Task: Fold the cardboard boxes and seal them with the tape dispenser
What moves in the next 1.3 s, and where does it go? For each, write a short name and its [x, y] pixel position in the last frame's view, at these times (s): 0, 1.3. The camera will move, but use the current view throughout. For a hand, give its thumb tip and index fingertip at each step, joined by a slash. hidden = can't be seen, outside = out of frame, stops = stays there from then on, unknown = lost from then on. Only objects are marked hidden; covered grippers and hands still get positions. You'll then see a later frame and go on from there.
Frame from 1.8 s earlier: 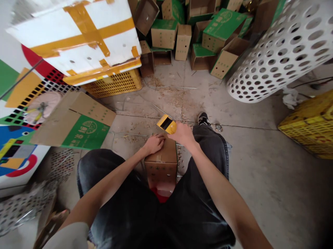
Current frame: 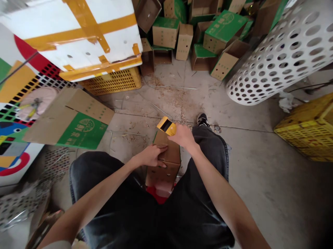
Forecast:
yellow tape dispenser: [167, 127] [189, 121]
small brown cardboard box: [163, 163] [168, 152]
left hand: [167, 167]/[169, 148] [158, 150]/[168, 141]
right hand: [170, 137]/[175, 130] [191, 132]/[194, 126]

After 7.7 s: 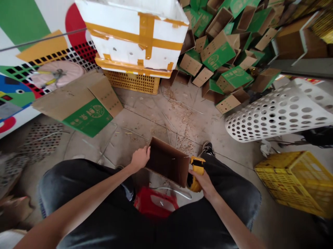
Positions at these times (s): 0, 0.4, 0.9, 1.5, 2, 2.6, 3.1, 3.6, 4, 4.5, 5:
yellow tape dispenser: [197, 172] [197, 166] [185, 156] [162, 152] [162, 154] [163, 155] [164, 155] [163, 155] [172, 155] [204, 166] [214, 178]
small brown cardboard box: [168, 163] [167, 163] [164, 161] [170, 168] [172, 166] [171, 166] [171, 167] [171, 167] [171, 167] [170, 163] [174, 166]
left hand: [149, 148]/[146, 152] [148, 150]/[146, 152] [148, 149]/[145, 147] [155, 157]/[156, 148] [154, 156]/[156, 150] [154, 157]/[156, 151] [154, 157]/[156, 150] [154, 156]/[156, 151] [158, 161]/[157, 151] [152, 154]/[155, 152] [154, 155]/[156, 151]
right hand: [190, 170]/[194, 168] [197, 177]/[194, 163] [182, 166]/[183, 156] [161, 162]/[161, 150] [180, 175]/[176, 175] [184, 183]/[180, 183] [188, 184]/[185, 177] [164, 172]/[165, 153] [167, 163]/[168, 156] [199, 175]/[200, 167] [206, 187]/[207, 177]

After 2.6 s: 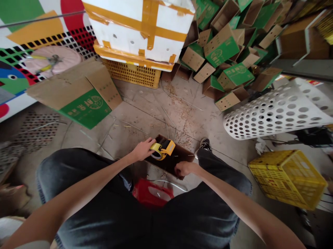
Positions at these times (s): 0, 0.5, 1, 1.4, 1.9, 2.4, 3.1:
yellow tape dispenser: [163, 148] [163, 149] [163, 149] [172, 148] [203, 160] [212, 171] [203, 167]
right hand: [183, 175]/[179, 175] [187, 176]/[184, 170] [164, 164]/[165, 146] [167, 155]/[168, 149] [198, 167]/[199, 161] [205, 179]/[205, 170] [202, 176]/[201, 167]

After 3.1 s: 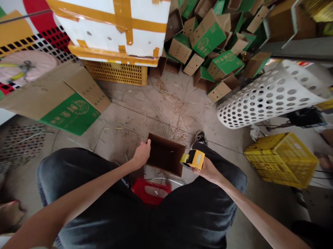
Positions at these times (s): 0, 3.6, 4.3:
yellow tape dispenser: [194, 160] [201, 141] hidden
left hand: [145, 147]/[148, 140] [161, 148]/[166, 138] [159, 152]/[158, 150]
right hand: [192, 170]/[192, 160] [191, 145]/[194, 141] unknown

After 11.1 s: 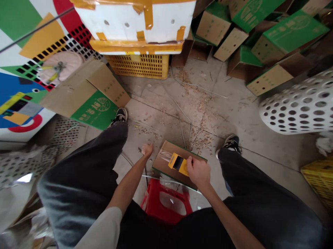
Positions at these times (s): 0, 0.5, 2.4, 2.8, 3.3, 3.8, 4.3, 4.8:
yellow tape dispenser: [178, 164] [178, 163] [175, 160] [176, 161] [175, 161] [195, 172] [195, 173] [193, 170]
small brown cardboard box: [178, 165] [178, 164] [179, 168] [185, 175] [194, 174] [201, 175] [202, 177] [201, 174]
left hand: [152, 143]/[149, 145] [161, 145]/[160, 150] [165, 136]/[165, 132] [171, 140]/[171, 137] [172, 141]/[170, 141] [173, 141]/[170, 141] [185, 152]/[187, 149] [188, 152]/[187, 152]
right hand: [191, 157]/[191, 165] [189, 157]/[190, 165] [188, 155]/[189, 163] [188, 155]/[190, 163] [180, 156]/[186, 161] [202, 169]/[206, 176] [203, 168]/[207, 176] [197, 180]/[198, 166]

